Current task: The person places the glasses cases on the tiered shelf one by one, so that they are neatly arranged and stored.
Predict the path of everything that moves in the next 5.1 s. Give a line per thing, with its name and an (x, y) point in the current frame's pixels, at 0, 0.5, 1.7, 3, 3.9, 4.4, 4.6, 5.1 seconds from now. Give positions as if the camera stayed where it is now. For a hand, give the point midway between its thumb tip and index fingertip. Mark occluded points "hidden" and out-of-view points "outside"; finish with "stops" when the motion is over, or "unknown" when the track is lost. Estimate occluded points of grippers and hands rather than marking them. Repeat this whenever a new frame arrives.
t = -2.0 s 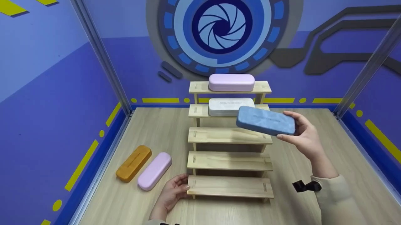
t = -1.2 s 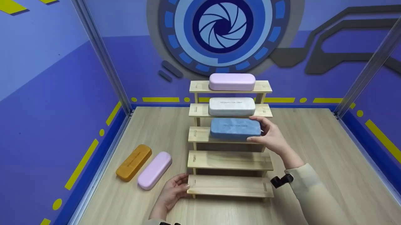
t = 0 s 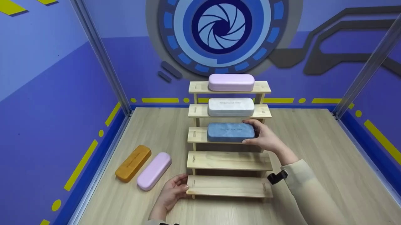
left hand: (192, 182) (191, 182) (192, 182) (192, 182) (176, 174) (143, 168) (141, 170) (149, 175)
right hand: (244, 134) (246, 134) (276, 146) (266, 183) stops

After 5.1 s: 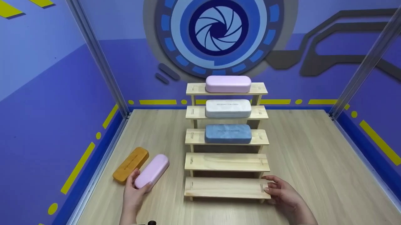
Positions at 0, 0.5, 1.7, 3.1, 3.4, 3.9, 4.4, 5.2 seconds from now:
pink glasses case: (152, 173) (153, 171) (150, 169) (167, 158) (178, 156) (205, 156) (227, 157) (229, 159)
left hand: (147, 177) (149, 179) (147, 177) (161, 165) (171, 163) (198, 160) (218, 160) (222, 161)

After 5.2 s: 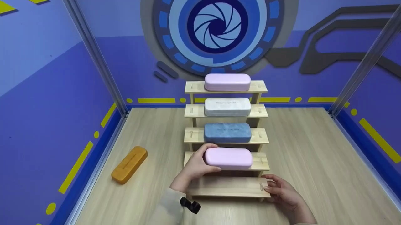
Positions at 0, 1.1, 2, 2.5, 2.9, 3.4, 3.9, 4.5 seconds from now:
left hand: (222, 160) (219, 159) (216, 158) (214, 158) (203, 160) (174, 159) (152, 159) (126, 163)

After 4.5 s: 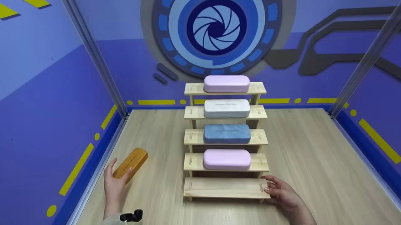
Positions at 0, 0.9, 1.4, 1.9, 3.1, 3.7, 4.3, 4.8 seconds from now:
orange glasses case: (130, 165) (131, 165) (130, 166) (134, 165) (143, 149) (163, 148) (197, 157) (222, 171)
left hand: (126, 165) (125, 176) (126, 175) (130, 173) (136, 159) (154, 158) (185, 164) (210, 174)

